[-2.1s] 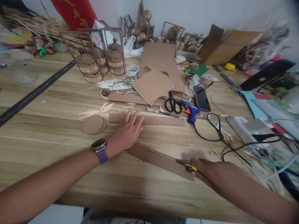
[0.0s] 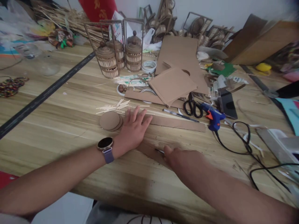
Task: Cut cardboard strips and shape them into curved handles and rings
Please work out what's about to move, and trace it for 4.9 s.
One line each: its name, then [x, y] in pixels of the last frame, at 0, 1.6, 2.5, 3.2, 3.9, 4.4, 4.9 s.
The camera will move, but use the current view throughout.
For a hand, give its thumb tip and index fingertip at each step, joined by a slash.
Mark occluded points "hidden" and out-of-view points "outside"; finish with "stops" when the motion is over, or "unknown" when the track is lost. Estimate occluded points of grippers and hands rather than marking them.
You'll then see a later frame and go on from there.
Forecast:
brown cardboard strip: [154, 153] [171, 169] [154, 153] [177, 165] [164, 164] [163, 165] [160, 162]
black and yellow utility knife: [161, 152] [138, 138] [152, 146] [184, 136] [202, 147] stops
left hand: [142, 126]/[150, 117] [131, 160]/[139, 147] [133, 154]/[139, 151] [149, 156]/[151, 148] [142, 162]/[141, 165] [140, 166]/[141, 165] [139, 149]/[140, 150]
right hand: [177, 158]/[169, 156] [145, 143]/[146, 143] [169, 151]/[158, 150] [187, 141]/[184, 132] [188, 176]/[190, 177] [187, 178]/[186, 178] [190, 163]/[188, 165]

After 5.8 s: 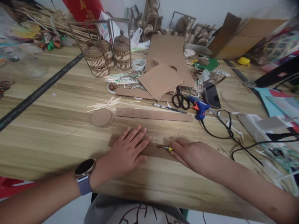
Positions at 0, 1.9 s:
black and yellow utility knife: [170, 149] [212, 161]
left hand: [147, 157]/[151, 139] [145, 151]/[152, 139]
right hand: [172, 151]/[175, 153] [215, 158]/[214, 162]

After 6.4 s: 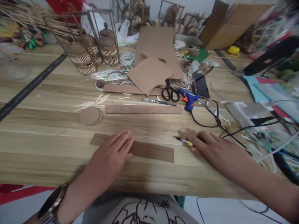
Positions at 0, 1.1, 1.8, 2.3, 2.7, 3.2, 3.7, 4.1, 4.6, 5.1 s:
brown cardboard strip: [135, 148] [135, 151] [135, 152] [135, 152] [135, 150] [135, 149] [134, 149] [131, 149] [136, 140] [136, 140]
black and yellow utility knife: [190, 144] [194, 137] [194, 137] [194, 137] [194, 137] [194, 137] [194, 137] [194, 137] [190, 134] [188, 135]
left hand: [130, 150]/[134, 140] [129, 158]/[128, 158] [130, 161]/[129, 160] [130, 158]/[126, 162] [134, 154]/[125, 160] [134, 150]/[128, 154] [127, 142]/[130, 146] [120, 137]/[124, 140] [144, 150]/[152, 152] [144, 147]/[151, 147]
right hand: [194, 146]/[184, 135] [160, 156]/[163, 157] [153, 159]/[154, 156] [151, 157]/[156, 160] [150, 155]/[154, 158] [151, 152]/[150, 155] [151, 144]/[152, 147] [153, 143]/[151, 146] [186, 132]/[184, 133] [190, 141]/[187, 129]

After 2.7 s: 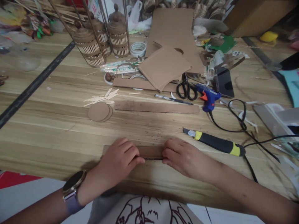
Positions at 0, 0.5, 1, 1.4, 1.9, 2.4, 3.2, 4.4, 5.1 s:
brown cardboard strip: [145, 152] [146, 150] [145, 150] [141, 149] [147, 140] [146, 140] [165, 134] [182, 131] [178, 129]
black and yellow utility knife: [214, 142] [214, 142] [214, 142] [214, 142] [208, 138] [203, 137] [208, 127] [207, 135] [201, 136]
left hand: [146, 157]/[135, 161] [144, 151]/[138, 154] [138, 142]/[140, 146] [131, 138]/[135, 141] [156, 152]/[164, 154] [155, 149]/[162, 148] [153, 141]/[165, 142] [164, 163]/[178, 144] [155, 138]/[179, 137]
right hand: [162, 159]/[166, 161] [164, 156]/[162, 158] [164, 146]/[163, 149] [166, 145]/[163, 147] [207, 137]/[204, 137] [208, 145]/[204, 131] [221, 127]/[208, 123] [212, 141]/[205, 125] [210, 141]/[198, 128]

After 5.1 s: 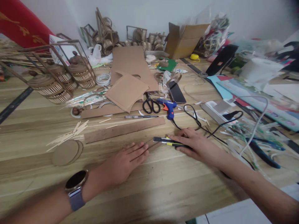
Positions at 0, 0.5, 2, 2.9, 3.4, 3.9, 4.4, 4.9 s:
brown cardboard strip: [150, 144] [150, 142] [149, 142] [127, 176] stops
black and yellow utility knife: [174, 142] [170, 140] [171, 146] [169, 144] [168, 144] [167, 148] [165, 149] [165, 152]
left hand: [132, 160]/[151, 153] [142, 167]/[148, 147] [144, 163]/[148, 145] [145, 162]/[158, 136] stops
right hand: [178, 146]/[167, 137] [175, 144]/[164, 135] [175, 152]/[169, 141] [171, 146]/[163, 136] [170, 148]/[164, 137] [169, 151]/[164, 139] [170, 153]/[162, 142] [168, 156]/[162, 144]

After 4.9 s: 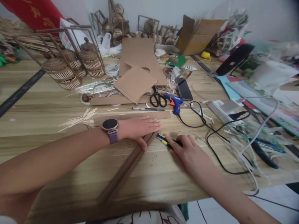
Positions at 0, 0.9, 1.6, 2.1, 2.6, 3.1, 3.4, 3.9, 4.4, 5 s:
brown cardboard strip: [130, 162] [129, 164] [129, 165] [129, 164] [129, 165] [129, 164] [129, 165] [130, 165] [132, 163] [137, 154]
black and yellow utility knife: [168, 144] [165, 145] [162, 147] [160, 150] [160, 160] [157, 159] [155, 159] [156, 163] [158, 159] [158, 154]
left hand: [148, 150]/[161, 128] [145, 156]/[160, 134] [143, 157]/[160, 133] [144, 156]/[160, 134] [143, 156]/[159, 134] [145, 158]/[160, 134] [151, 145]/[160, 134] [150, 146]/[160, 134] [149, 156]/[160, 138] [139, 164]/[153, 135]
right hand: [172, 147]/[166, 136] [168, 149]/[163, 137] [170, 153]/[162, 140] [170, 157]/[160, 145] [168, 163]/[158, 149] [166, 166]/[155, 152] [163, 165]/[154, 152] [164, 168]/[154, 154] [161, 164]/[153, 151] [162, 159]/[156, 146]

